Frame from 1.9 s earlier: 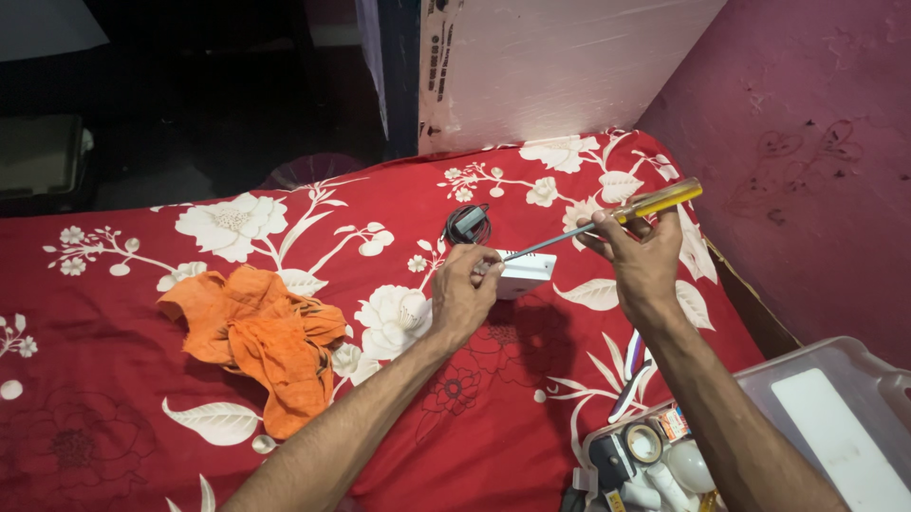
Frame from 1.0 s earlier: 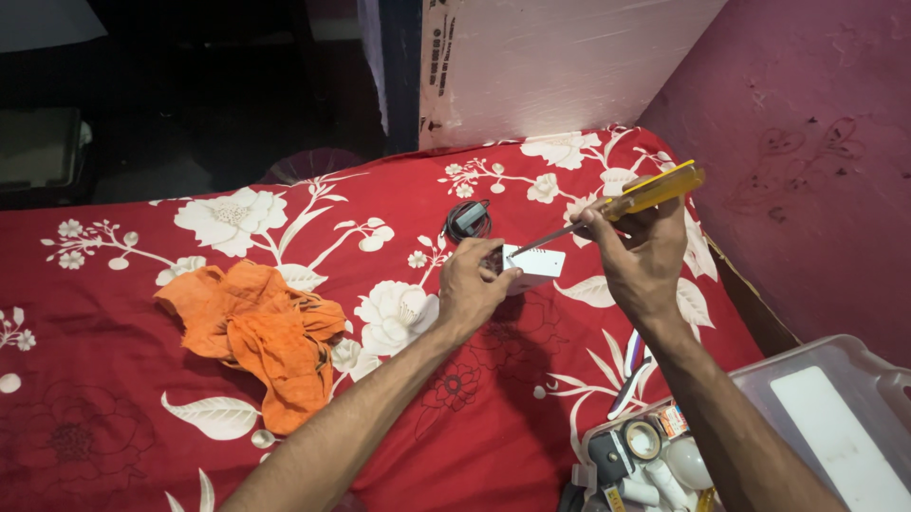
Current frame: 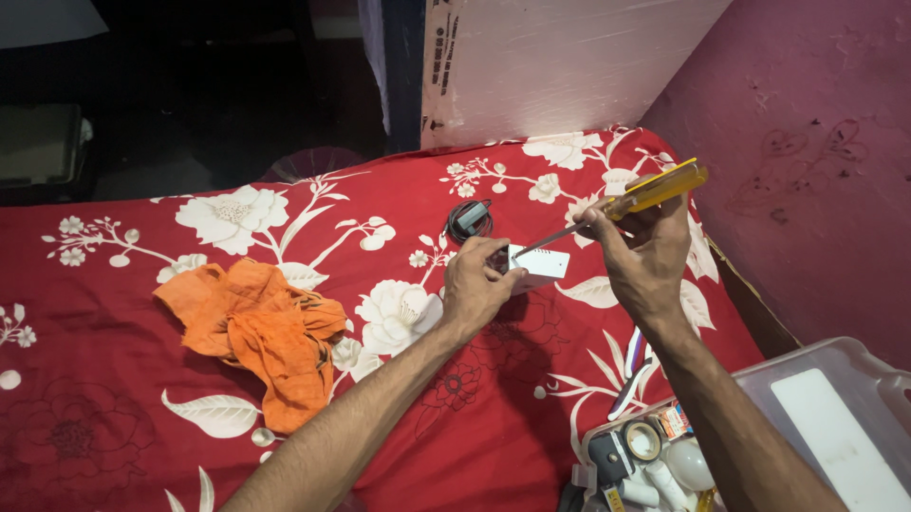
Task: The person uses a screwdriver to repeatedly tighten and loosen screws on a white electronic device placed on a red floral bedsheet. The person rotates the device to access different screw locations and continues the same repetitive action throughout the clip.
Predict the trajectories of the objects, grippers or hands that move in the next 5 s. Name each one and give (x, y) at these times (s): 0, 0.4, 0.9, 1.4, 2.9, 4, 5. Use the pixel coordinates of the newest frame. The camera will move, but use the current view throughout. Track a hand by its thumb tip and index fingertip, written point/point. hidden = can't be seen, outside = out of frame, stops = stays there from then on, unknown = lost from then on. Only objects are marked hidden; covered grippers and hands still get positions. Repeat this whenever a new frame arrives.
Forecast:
yellow-handled screwdriver: (612, 209) (612, 209) (600, 208) (577, 211) (511, 201) (522, 203) (531, 190)
white electronic device: (534, 269) (534, 268) (535, 268) (532, 268) (517, 273) stops
left hand: (521, 273)/(508, 243) (522, 273)/(508, 243) (520, 272)/(508, 243) (527, 272)/(504, 243) (499, 275)/(490, 244) stops
right hand: (595, 209)/(631, 192) (595, 209)/(630, 193) (574, 214)/(616, 188) (544, 218)/(652, 138) (495, 195)/(491, 144) (496, 198)/(489, 162) (504, 190)/(507, 136)

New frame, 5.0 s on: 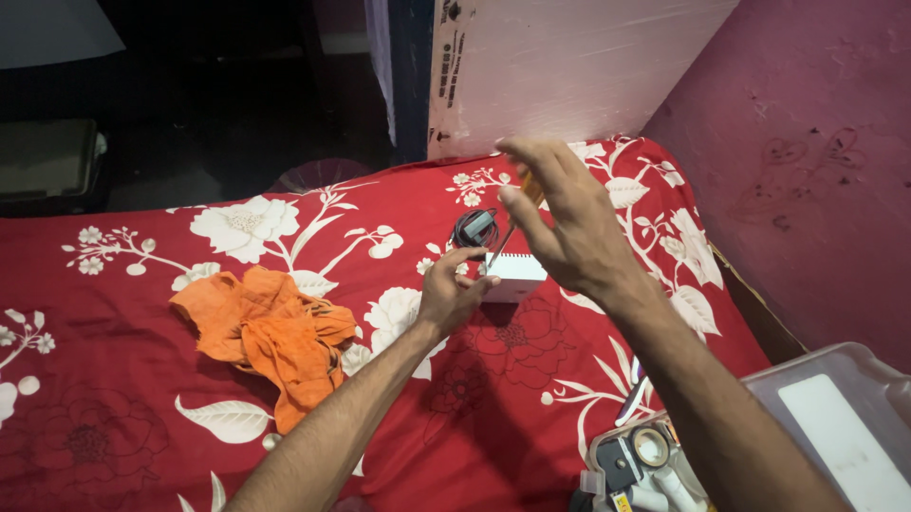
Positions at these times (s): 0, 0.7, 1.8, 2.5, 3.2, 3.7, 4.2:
yellow-handled screwdriver: (525, 196) (522, 210) (511, 223) (504, 200) (496, 206) stops
right hand: (500, 196)/(501, 146) (484, 208)/(491, 157) (496, 193)/(492, 147) (498, 202)/(486, 163) (490, 217)/(461, 161) (502, 219)/(471, 173) (496, 215)/(479, 168)

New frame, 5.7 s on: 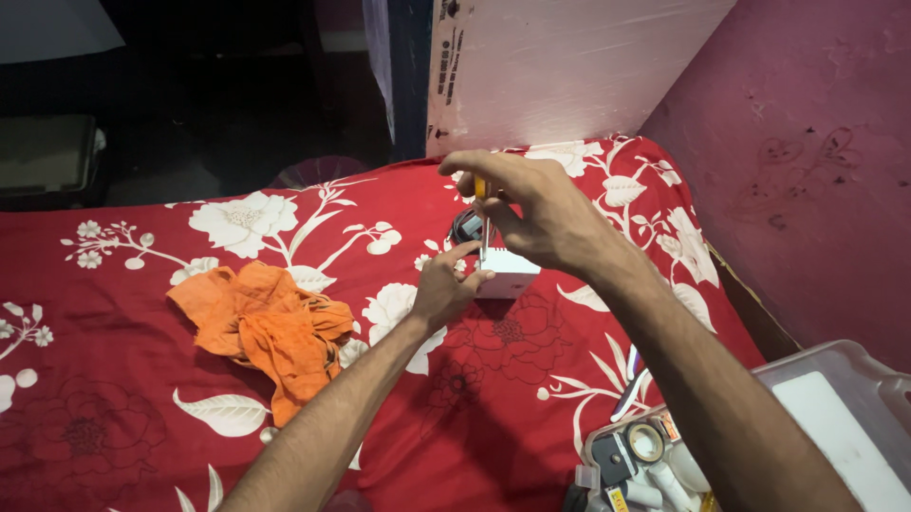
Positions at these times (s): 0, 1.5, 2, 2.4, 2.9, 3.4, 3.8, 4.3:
yellow-handled screwdriver: (483, 198) (488, 201) (481, 201) (473, 216) (481, 204) (489, 201) (480, 210) (487, 210)
white electronic device: (508, 273) (503, 274) (500, 272) (485, 264) (505, 272) (511, 273) (504, 273) (502, 273)
left hand: (490, 274)/(483, 243) (486, 271)/(479, 242) (485, 272)/(475, 242) (464, 266)/(453, 237) (494, 270)/(483, 236) stops
right hand: (484, 211)/(446, 166) (484, 209)/(461, 161) (481, 202)/(465, 160) (476, 214)/(469, 184) (453, 196)/(445, 162) (475, 211)/(453, 154) (470, 211)/(456, 174) (475, 215)/(472, 170)

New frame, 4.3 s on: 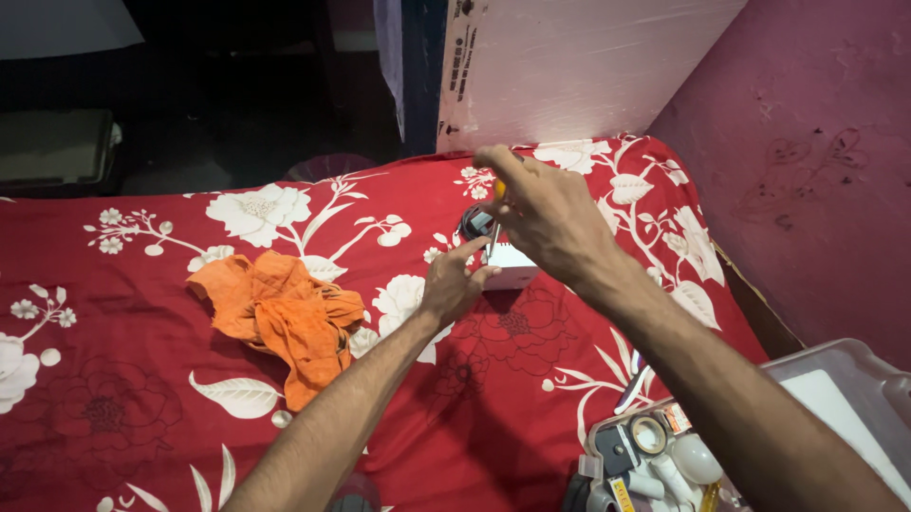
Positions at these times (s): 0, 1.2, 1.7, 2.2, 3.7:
right hand: (486, 207)/(484, 161) (491, 188)/(486, 152) (472, 221)/(471, 149) (491, 210)/(457, 151) (470, 191)/(471, 135)

